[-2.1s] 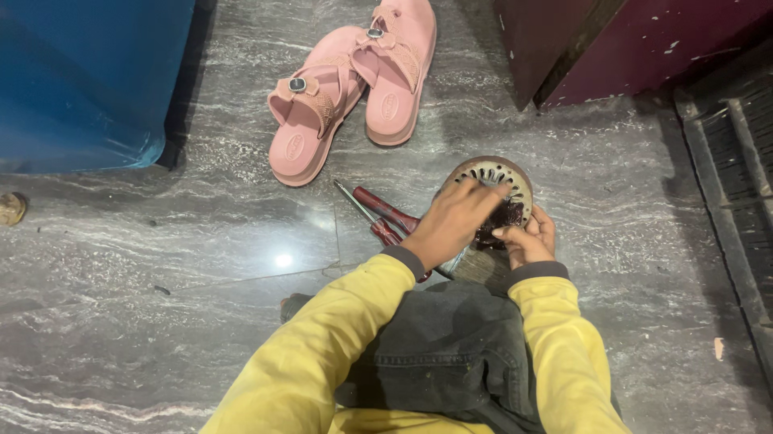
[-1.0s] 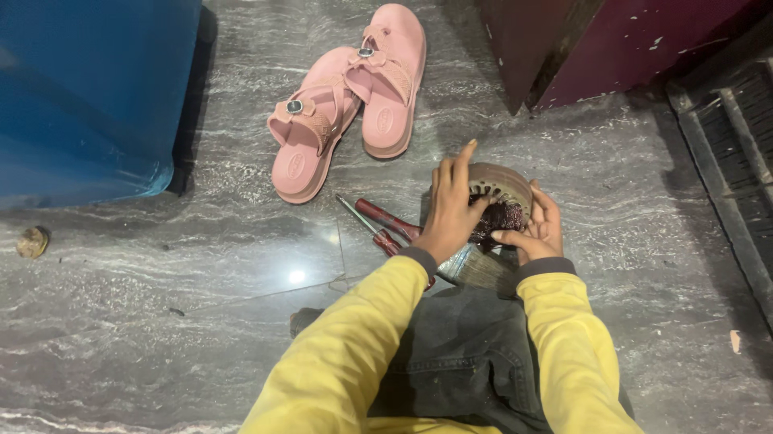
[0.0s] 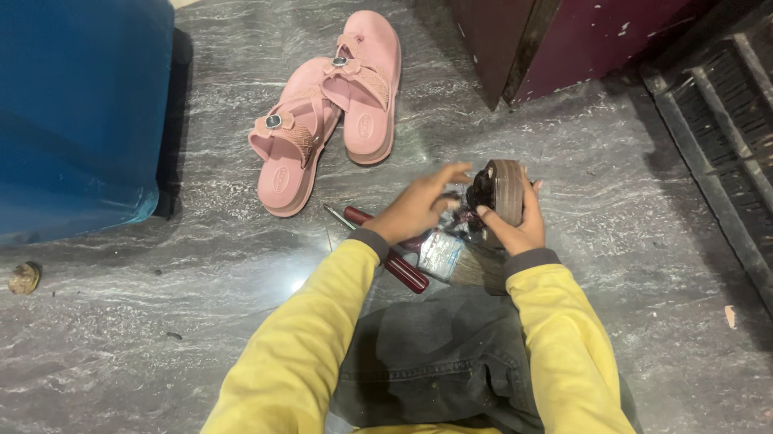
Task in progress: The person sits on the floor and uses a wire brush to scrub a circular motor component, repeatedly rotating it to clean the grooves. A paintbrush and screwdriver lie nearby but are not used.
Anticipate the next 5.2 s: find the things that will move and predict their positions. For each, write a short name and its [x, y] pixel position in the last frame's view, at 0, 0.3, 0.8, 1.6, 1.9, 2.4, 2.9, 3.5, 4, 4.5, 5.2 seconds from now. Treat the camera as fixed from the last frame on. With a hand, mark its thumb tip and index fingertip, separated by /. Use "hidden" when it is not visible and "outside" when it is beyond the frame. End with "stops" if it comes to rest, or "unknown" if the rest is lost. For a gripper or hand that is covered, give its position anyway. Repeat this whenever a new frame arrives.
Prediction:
round motor stator with copper windings: [499, 194] [499, 197] [502, 203] [489, 210] [490, 211] [492, 206] [487, 205] [493, 208] [481, 207] [498, 207] [512, 206]
left hand: [453, 200]/[471, 162] [460, 226]/[473, 175] [467, 241]/[480, 180] [455, 250]/[460, 179] [466, 258]/[458, 183] [484, 244]/[464, 189] [468, 233]/[454, 197] [473, 249]/[462, 193] [458, 244]/[455, 211] [467, 234]/[467, 211] [483, 252]/[480, 188]
right hand: [484, 212]/[517, 172] [497, 223]/[510, 177] [508, 230]/[514, 180] [488, 227]/[504, 186] [489, 231]/[499, 187] [491, 222]/[501, 191] [485, 221]/[499, 195] [488, 230]/[499, 202] [479, 227]/[497, 211] [494, 225]/[511, 212] [502, 219]/[524, 211]

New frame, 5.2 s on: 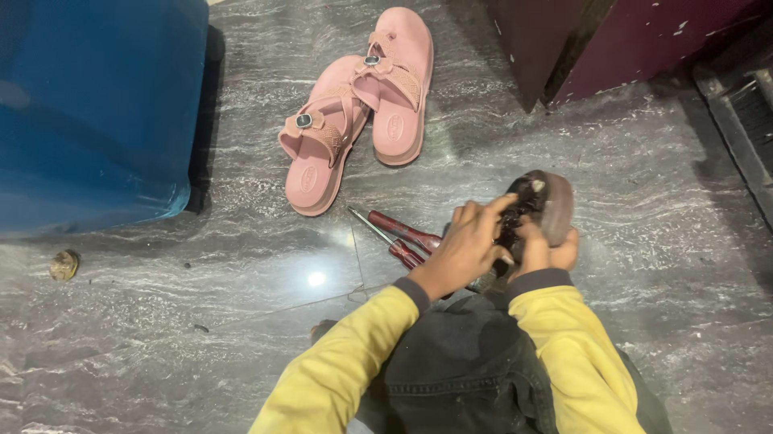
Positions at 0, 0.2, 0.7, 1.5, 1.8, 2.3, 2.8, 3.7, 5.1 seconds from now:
round motor stator with copper windings: [539, 211] [562, 220] [555, 216] [543, 213] [539, 213] [539, 212] [534, 214] [537, 203] [541, 199]
left hand: [506, 258]/[507, 193] [524, 253]/[549, 198] [528, 259]/[515, 202] [507, 194]/[489, 160] [501, 198]/[495, 165] [495, 195]/[483, 167] [477, 178]/[460, 163] [523, 210]/[493, 154] [513, 213]/[520, 176]
right hand: [528, 225]/[551, 217] [561, 227]/[564, 213] [553, 228]/[563, 216] [536, 229]/[559, 205] [533, 230]/[553, 205] [530, 231]/[550, 205] [530, 233]/[549, 206] [557, 203]/[546, 185] [565, 199]/[561, 183]

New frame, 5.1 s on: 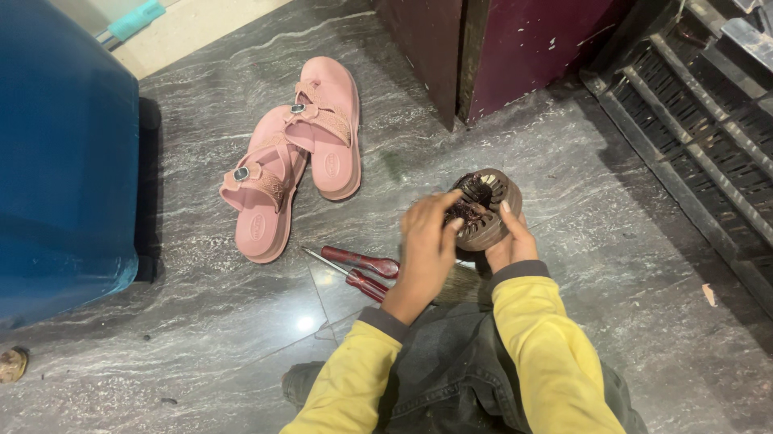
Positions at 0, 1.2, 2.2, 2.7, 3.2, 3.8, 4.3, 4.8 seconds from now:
round motor stator with copper windings: [482, 209] [442, 215] [433, 209] [434, 208] [430, 203] [435, 179] [443, 171] [439, 174]
left hand: [458, 227]/[456, 192] [420, 216]/[399, 195] [425, 222]/[385, 188] [425, 219]/[393, 192] [416, 206]/[392, 187] [439, 189]/[418, 148] [443, 189]/[438, 135] [447, 170]/[429, 156]
right hand: [505, 205]/[500, 191] [449, 234]/[452, 196] [450, 227]/[456, 201] [465, 219]/[474, 197] [458, 233]/[461, 214] [546, 212]/[523, 198] [540, 198]/[508, 179] [542, 195]/[516, 170]

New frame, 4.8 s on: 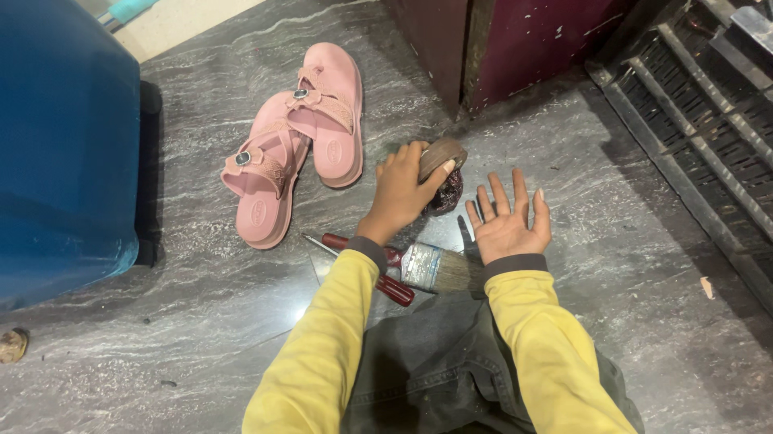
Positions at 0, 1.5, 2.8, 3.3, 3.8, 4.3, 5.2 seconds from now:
round motor stator with copper windings: [438, 170] [454, 193] [429, 213] [462, 203] [461, 204] [466, 202] [459, 212]
left hand: [447, 166]/[429, 151] [481, 184]/[462, 151] [417, 178]/[405, 174] [482, 198]/[459, 171] [483, 200]/[456, 163] [488, 203]/[456, 162] [488, 196]/[449, 182]
right hand: [540, 194]/[515, 168] [460, 212]/[467, 199] [438, 219]/[439, 208] [467, 208]/[466, 203] [477, 200]/[468, 211] [474, 203]/[468, 219] [470, 211]/[467, 203]

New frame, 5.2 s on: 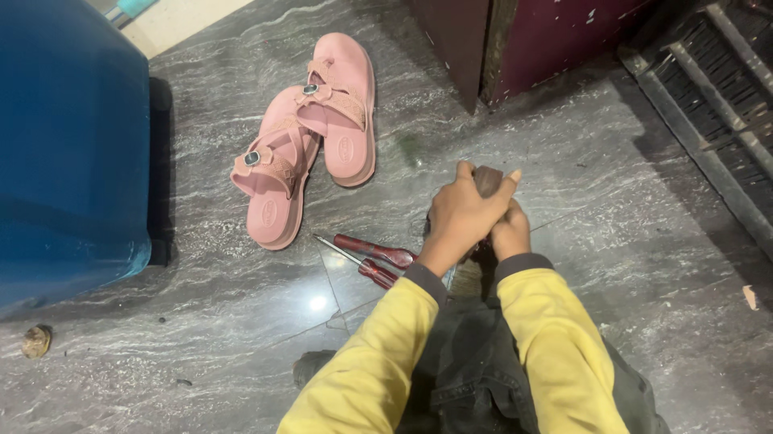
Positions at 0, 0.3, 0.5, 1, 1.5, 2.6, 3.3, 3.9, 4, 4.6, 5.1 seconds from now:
round motor stator with copper windings: [478, 203] [474, 208] [475, 204] [487, 194] [485, 191] [486, 193] [493, 186] [494, 186] [493, 188] [492, 187] [483, 189]
red-handled screwdriver: [367, 268] [367, 268] [367, 268] [367, 268] [367, 268] [367, 268] [367, 268] [367, 268] [367, 268] [265, 331] hidden
left hand: [510, 185]/[468, 171] [504, 191]/[451, 163] [498, 192]/[442, 151] [509, 179]/[456, 144] [509, 179]/[465, 149] [510, 177]/[460, 143] [516, 170]/[470, 139] [520, 172]/[472, 135] [501, 200]/[461, 149] [280, 332]/[265, 302] [275, 361]/[254, 347]
right hand: [490, 201]/[487, 193] [485, 205]/[495, 192] [496, 190]/[486, 187] [508, 179]/[488, 185] [497, 188]/[487, 182] [544, 182]/[497, 169] [540, 176]/[506, 160] [505, 189]/[494, 180] [499, 194]/[494, 189] [506, 191]/[501, 194] [495, 192]/[491, 195]

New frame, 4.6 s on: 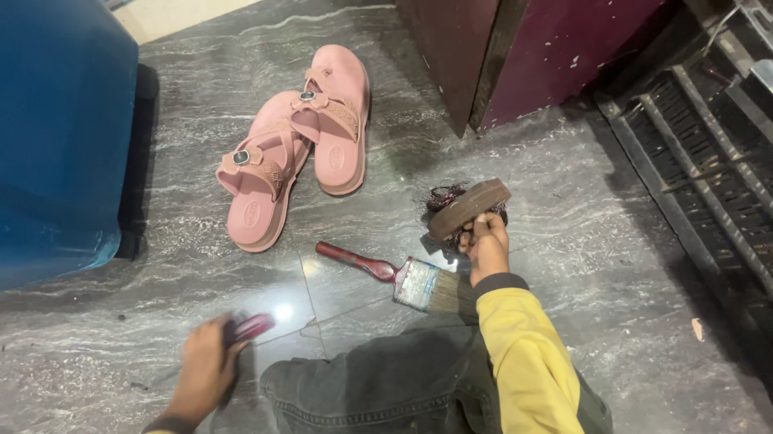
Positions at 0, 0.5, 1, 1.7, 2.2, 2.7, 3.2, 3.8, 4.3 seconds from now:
left hand: [244, 340]/[231, 308] [235, 370]/[214, 354] [441, 225]/[428, 184] [477, 207]/[448, 169] [482, 201]/[455, 158] [490, 190]/[466, 153] [491, 195]/[464, 149] [493, 194]/[461, 146] [495, 195]/[471, 168]
right hand: [480, 216]/[476, 218] [470, 216]/[466, 218] [470, 214]/[458, 213] [461, 221]/[457, 211] [464, 220]/[459, 211] [452, 252]/[475, 200] [432, 234]/[470, 201] [447, 220]/[468, 200] [447, 238]/[466, 198]

